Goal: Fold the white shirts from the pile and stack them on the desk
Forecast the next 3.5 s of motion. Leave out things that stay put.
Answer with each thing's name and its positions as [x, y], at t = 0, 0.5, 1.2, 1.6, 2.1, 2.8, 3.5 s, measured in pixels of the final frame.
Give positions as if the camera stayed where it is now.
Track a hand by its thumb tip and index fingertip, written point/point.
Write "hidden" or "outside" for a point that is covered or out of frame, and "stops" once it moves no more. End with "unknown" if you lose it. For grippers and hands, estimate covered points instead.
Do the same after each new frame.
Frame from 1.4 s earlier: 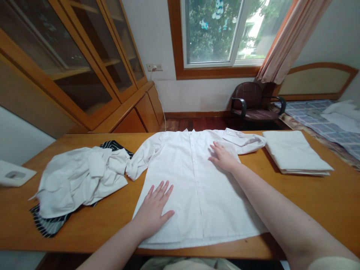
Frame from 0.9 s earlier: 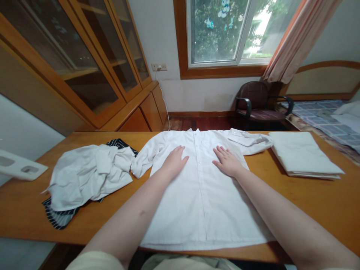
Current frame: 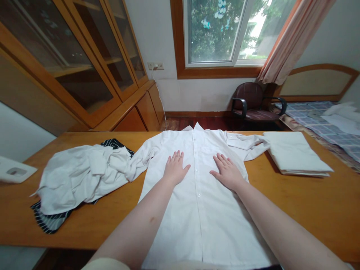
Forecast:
white button-up shirt: [198, 191] [198, 197] [196, 202] stops
left hand: [189, 165]/[182, 153] [188, 172]/[182, 158] [188, 177]/[180, 163] [200, 162]/[195, 149] [199, 168]/[196, 155] unknown
right hand: [211, 171]/[214, 157] [212, 179]/[216, 164] [205, 164]/[209, 152] [205, 165]/[210, 153] [206, 168]/[211, 155] [239, 154]/[236, 151] [211, 166]/[206, 164]

